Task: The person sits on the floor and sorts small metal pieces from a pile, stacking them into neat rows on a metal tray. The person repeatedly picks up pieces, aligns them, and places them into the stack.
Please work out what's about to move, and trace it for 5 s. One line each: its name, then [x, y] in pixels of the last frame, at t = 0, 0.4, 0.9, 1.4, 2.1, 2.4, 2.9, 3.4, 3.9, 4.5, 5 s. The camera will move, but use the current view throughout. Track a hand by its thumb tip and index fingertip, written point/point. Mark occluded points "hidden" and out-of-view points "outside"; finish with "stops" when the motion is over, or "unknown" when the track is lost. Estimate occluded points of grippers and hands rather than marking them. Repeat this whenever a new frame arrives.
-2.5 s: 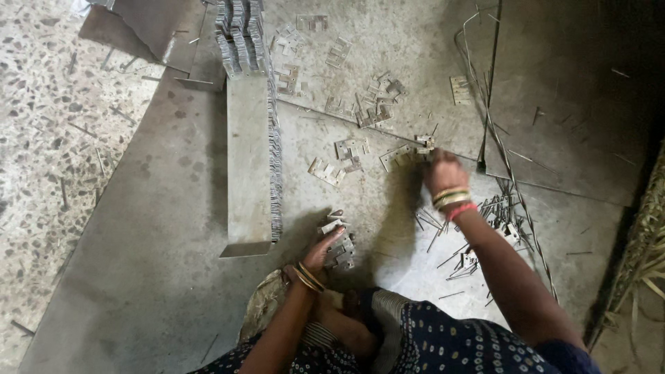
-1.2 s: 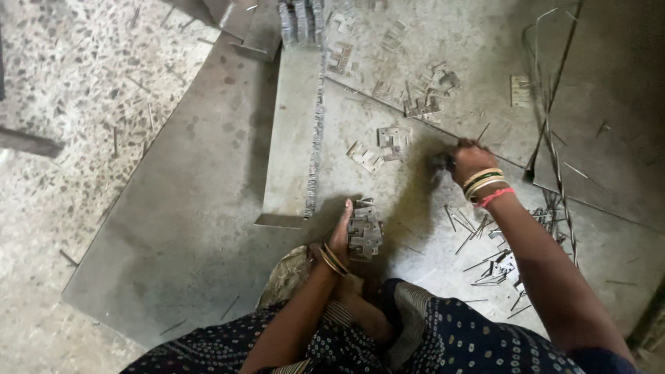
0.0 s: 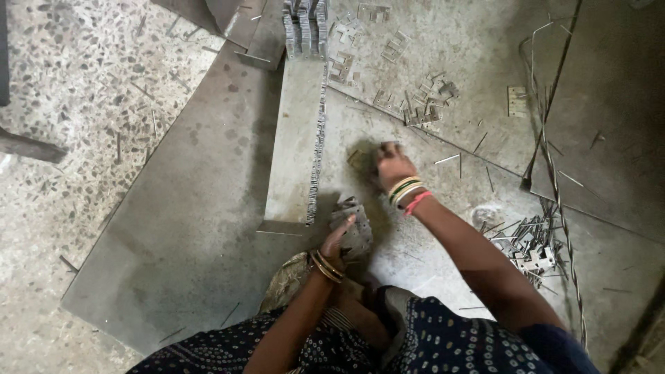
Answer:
stack of notched metal plates: [352, 228] [358, 228] [364, 230] [369, 230] [355, 229] [352, 215] [332, 226] [364, 225] [390, 231] [383, 228] [381, 228]
handful of loose notched metal plates: [378, 158] [412, 186] [420, 188] [403, 210] hidden hidden hidden hidden hidden hidden hidden
left hand: [340, 227]/[357, 217] [340, 207]/[359, 210] [369, 220]/[376, 215] [365, 221]/[366, 215] [356, 220]/[362, 217] [361, 209]/[359, 196] [334, 223]/[341, 219] [379, 235]/[378, 214] [375, 239]/[385, 206] [365, 199]/[381, 187] [366, 193]/[382, 179]
right hand: [368, 169]/[371, 150] [402, 203]/[398, 186] [413, 197]/[422, 188] [400, 216]/[401, 198] [411, 227]/[439, 186] [430, 255]/[451, 219] [372, 224]/[383, 182] [427, 224]/[457, 194] [384, 250]/[397, 205] [394, 246]/[399, 203] [386, 250]/[398, 201]

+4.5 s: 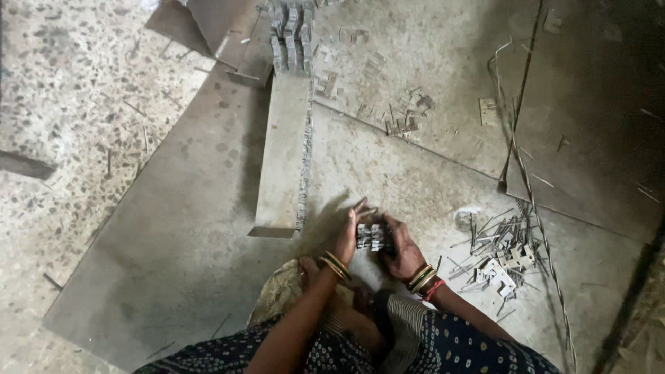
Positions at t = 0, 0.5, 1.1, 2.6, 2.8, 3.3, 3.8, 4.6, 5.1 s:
stack of notched metal plates: [372, 237] [370, 237] [376, 239] [379, 235] [387, 219] [308, 91] [307, 81] [305, 93] [302, 93]
left hand: [353, 209]/[368, 197] [354, 203]/[369, 189] [355, 205]/[368, 190] [351, 226]/[343, 204] [315, 207]/[303, 204] [320, 219]/[310, 209] [326, 223]/[313, 204] [249, 27]/[269, 27] outside
right hand: [384, 254]/[386, 212] [375, 258]/[385, 209] [382, 255]/[397, 210] [385, 252]/[385, 219] [383, 236]/[383, 206] [314, 116]/[311, 77] [303, 102]/[299, 55] [294, 80]/[330, 35] [297, 30]/[330, 8]

